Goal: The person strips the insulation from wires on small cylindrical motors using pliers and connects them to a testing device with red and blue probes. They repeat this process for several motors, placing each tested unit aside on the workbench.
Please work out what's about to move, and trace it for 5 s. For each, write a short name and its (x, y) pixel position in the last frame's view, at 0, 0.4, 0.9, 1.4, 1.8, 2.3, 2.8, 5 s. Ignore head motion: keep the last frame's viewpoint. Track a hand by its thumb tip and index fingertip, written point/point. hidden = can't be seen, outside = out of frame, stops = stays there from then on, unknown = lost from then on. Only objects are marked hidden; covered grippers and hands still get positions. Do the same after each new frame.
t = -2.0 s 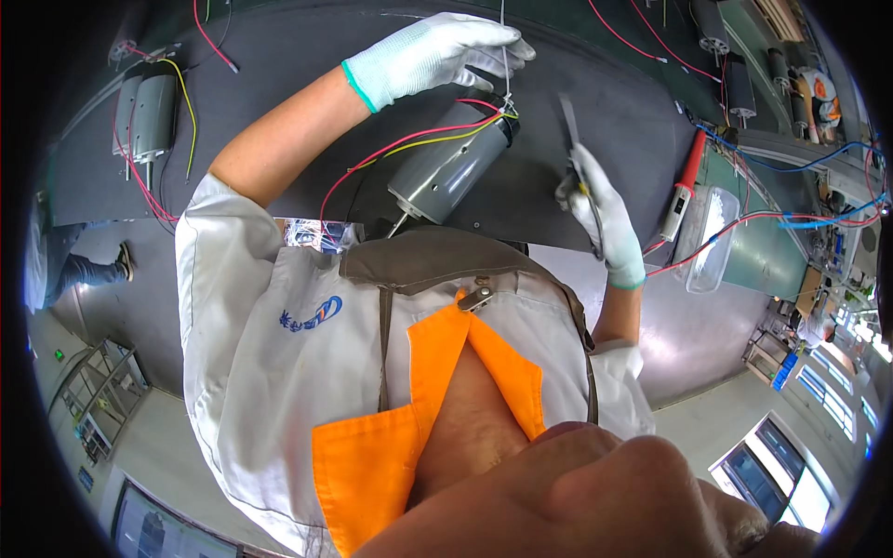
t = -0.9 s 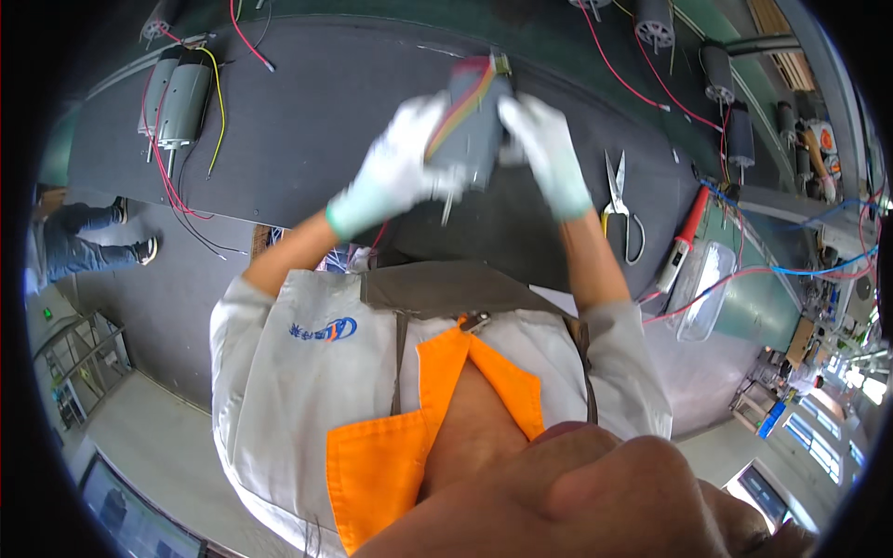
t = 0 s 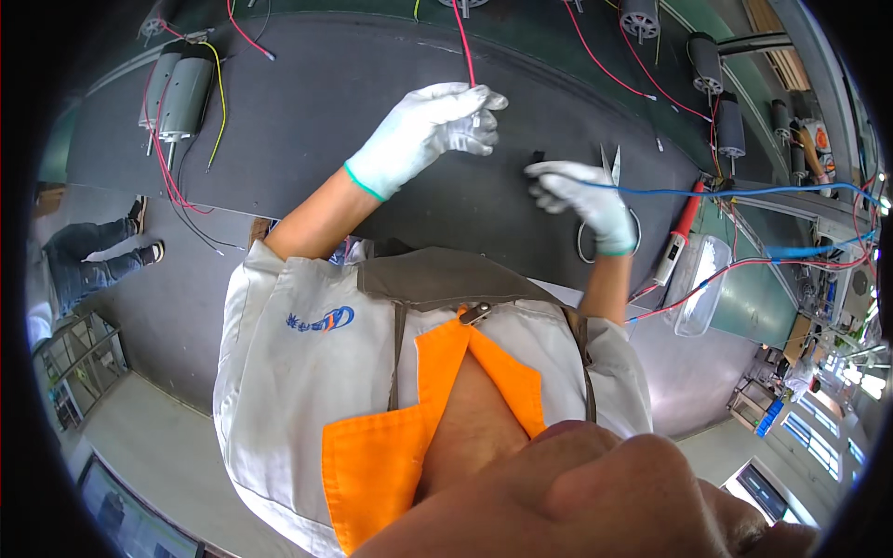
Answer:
red test probe: (681, 232) (681, 232) (681, 232) (681, 232) (681, 232) (542, 60) (554, 62) (682, 223)
blue test lead with clip: (684, 193) (676, 218) (673, 202) (671, 201) (673, 96) (612, 102) (668, 107) (780, 225)
gray cylindrical motor with wires: hidden hidden hidden hidden hidden outside outside (497, 99)
left hand: (477, 92)/(499, 105) (508, 77)/(514, 96) (503, 75)/(514, 91) (498, 79)/(520, 95) (423, 55)/(457, 56) (423, 61)/(456, 61) (440, 62)/(470, 61) (574, 49)/(563, 21)
right hand: (556, 175)/(544, 168) (536, 154)/(529, 100) (537, 142)/(536, 87) (519, 131)/(531, 78) (663, 222)/(690, 216) (584, 109)/(583, 75) (589, 106)/(595, 83) (516, 129)/(514, 103)

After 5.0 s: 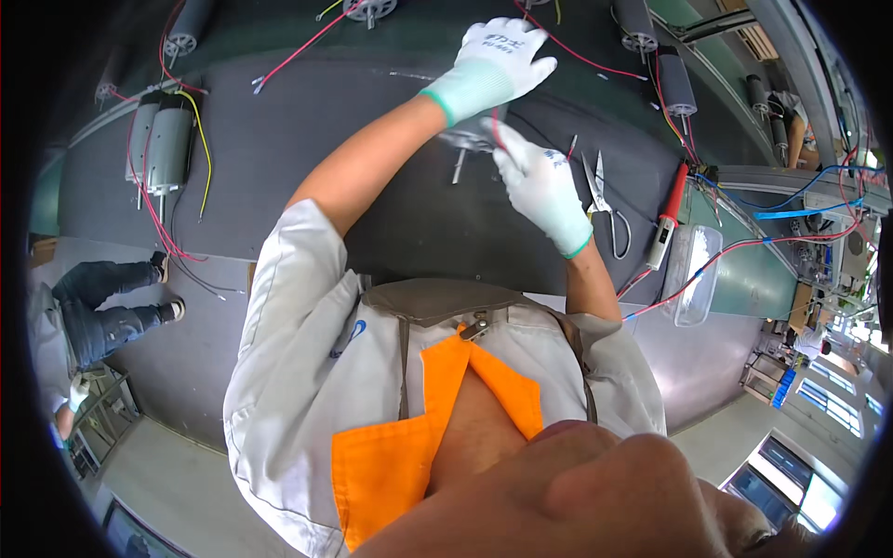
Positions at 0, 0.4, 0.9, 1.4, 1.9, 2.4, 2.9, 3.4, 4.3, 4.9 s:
scissors with yellow grip: (601, 206) (601, 206) (601, 206) (601, 206) (562, 264) (632, 251) stops
gray cylindrical motor with wires: (477, 126) (431, 157) (419, 196) (441, 179) (406, 175) (425, 191) (436, 198) (429, 209) (425, 208) (421, 207)
white zip tie: hidden hidden hidden hidden hidden hidden hidden hidden (495, 222) (434, 124)
left hand: (548, 64)/(535, 35) (478, 103)/(475, 88) (470, 123)/(479, 109) (440, 123)/(406, 157) (397, 109)/(372, 136) (406, 128)/(386, 150) (424, 141)/(403, 164) (421, 168)/(381, 182) (418, 152)/(377, 179) (426, 134)/(422, 139)
right hand: (499, 151)/(494, 125) (479, 137)/(489, 74) (517, 157)/(527, 158) (326, 205)/(341, 198) (545, 245)/(550, 218) (630, 234)/(643, 225) (700, 256)/(700, 253) (736, 268)/(737, 259) (571, 200)/(561, 178) (464, 165)/(449, 144)

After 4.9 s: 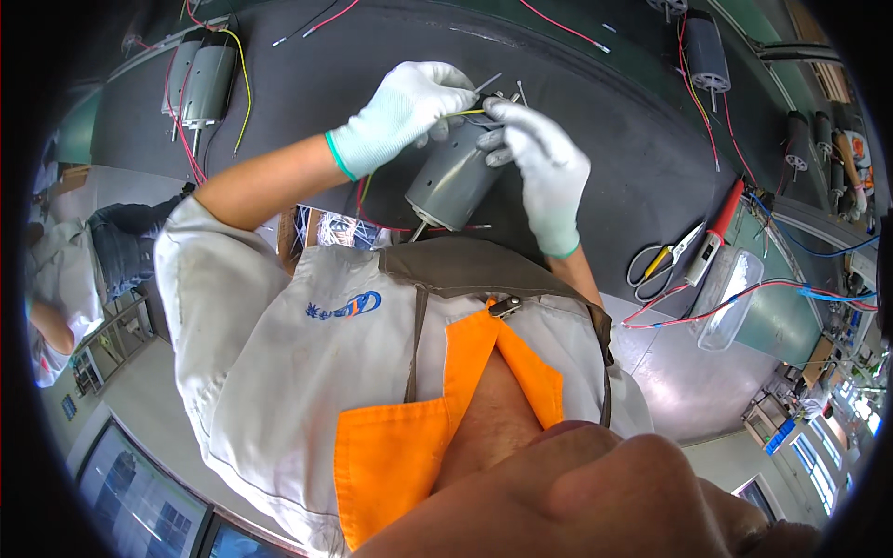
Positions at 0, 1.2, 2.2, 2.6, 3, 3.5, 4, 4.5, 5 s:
scissors with yellow grip: (667, 259) (667, 259) (667, 259) (667, 259) (631, 271) (574, 170) (641, 186) (651, 181) (651, 181)
gray cylindrical motor with wires: (458, 173) (484, 180) (478, 192) (476, 193) (479, 184) (479, 184) (479, 184) (427, 148) outside
white zip tie: (484, 86) (530, 120) (528, 122) (548, 110) (570, 98) (569, 107) hidden hidden hidden
left hand: (475, 96)/(470, 101) (491, 125)/(496, 98) (492, 152)/(515, 130) (542, 151)/(556, 132) (606, 91)/(585, 95) (613, 111)/(602, 77) (337, 210)/(337, 158) (431, 190)/(405, 121) outside
right hand: (511, 134)/(497, 110) (565, 115)/(561, 109) (530, 55)/(510, 59) (641, 274)/(662, 259) (611, 300)/(650, 277) (560, 196)/(587, 143) (630, 196)/(654, 174) (454, 130)/(467, 134) outside

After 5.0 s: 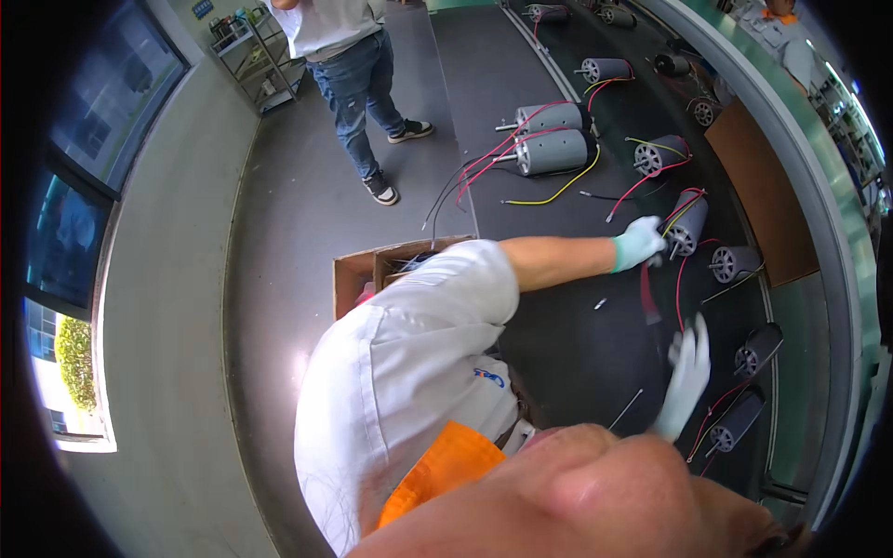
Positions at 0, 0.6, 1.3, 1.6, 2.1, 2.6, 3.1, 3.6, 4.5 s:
blue test lead with clip: outside outside (711, 468) (731, 414) (745, 391) (746, 378) (671, 517) outside outside
gray cylindrical motor with wires: (685, 220) (690, 218) (690, 218) (690, 218) (690, 218) (690, 218) (690, 218) (690, 218) (731, 415)
left hand: (653, 243)/(651, 230) (648, 294)/(651, 309) (661, 294)/(666, 309) (669, 295)/(678, 306) (677, 295)/(688, 308) (677, 293)/(686, 305) (673, 248)/(683, 265) (665, 253)/(662, 252) (737, 398)/(730, 399)
right hand: (688, 333)/(692, 317) outside (626, 413)/(617, 407) (666, 359)/(664, 351) (679, 346)/(676, 337) (679, 337)/(677, 328) (658, 492)/(672, 498) outside outside

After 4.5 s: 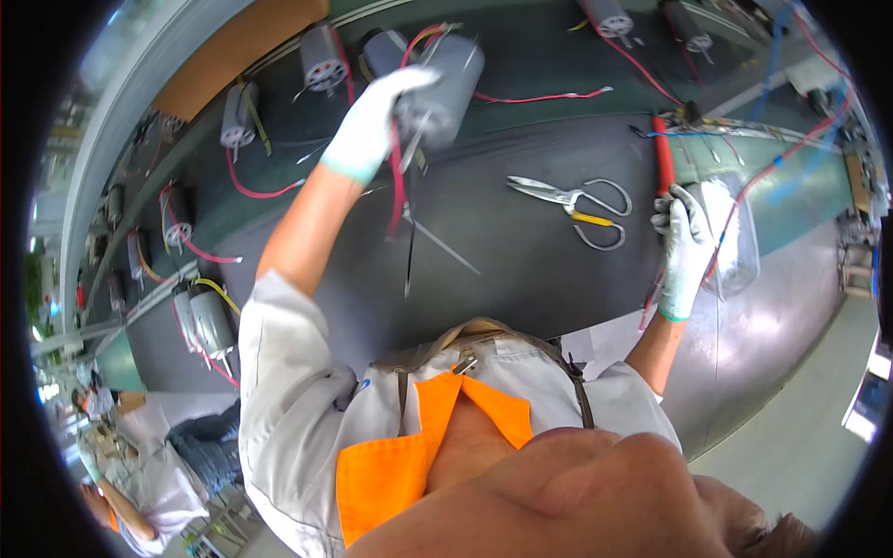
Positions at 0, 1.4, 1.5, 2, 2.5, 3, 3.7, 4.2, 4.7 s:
red test probe: (666, 181) (661, 194) (661, 194) (661, 194) (661, 194) (661, 194) (592, 141) (568, 127) (644, 172)
blue test lead with clip: (772, 70) (697, 217) (699, 213) (700, 211) (701, 215) (685, 197) (687, 200) (692, 189) (705, 143)
gray cylindrical motor with wires: (441, 88) (478, 64) stops
left hand: (423, 77)/(435, 79) (530, 120)/(545, 127) (530, 118)/(546, 124) (536, 122)/(549, 130) (526, 119)/(541, 128) (536, 126)/(551, 134) (511, 121)/(527, 122) (512, 126)/(529, 121) (395, 131)/(398, 132)
right hand: (676, 203)/(674, 188) (576, 189)/(569, 172) (575, 184)/(568, 167) (569, 177)/(563, 163) (571, 177)/(565, 164) (550, 175)/(543, 161) (620, 176)/(622, 153) (600, 160)/(600, 134) (584, 221)/(563, 214)

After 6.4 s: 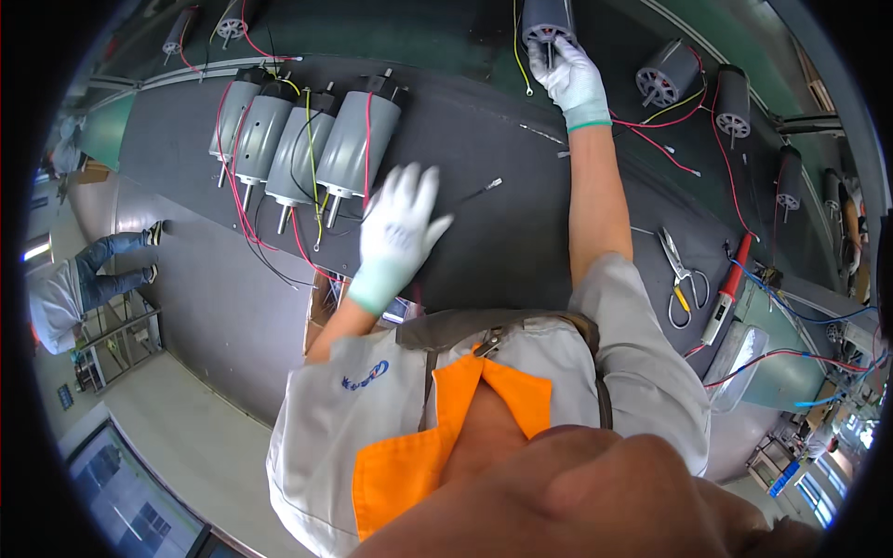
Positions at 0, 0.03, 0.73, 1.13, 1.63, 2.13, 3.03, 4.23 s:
gray cylindrical motor with wires: (547, 20) (549, 22) (498, 240) (489, 242) (475, 236) (494, 246) (495, 272) (518, 290)
white zip tie: (642, 230) (642, 230) (642, 230) (642, 230) (642, 230) (648, 233) (530, 254) (588, 260)
left hand: (454, 210)/(446, 163) (431, 221)/(418, 178) (492, 208)/(481, 163) (466, 225)/(441, 183) (482, 189)/(445, 231) (521, 212)/(493, 197) (510, 209)/(496, 230) (549, 237)/(561, 222)
right hand: (562, 33)/(555, 27) (560, 34)/(555, 28) (540, 306)/(509, 281) (521, 187)/(476, 155) (400, 358)/(390, 349) (588, 211)/(588, 206) (524, 281)/(518, 268) (586, 243)/(586, 231)

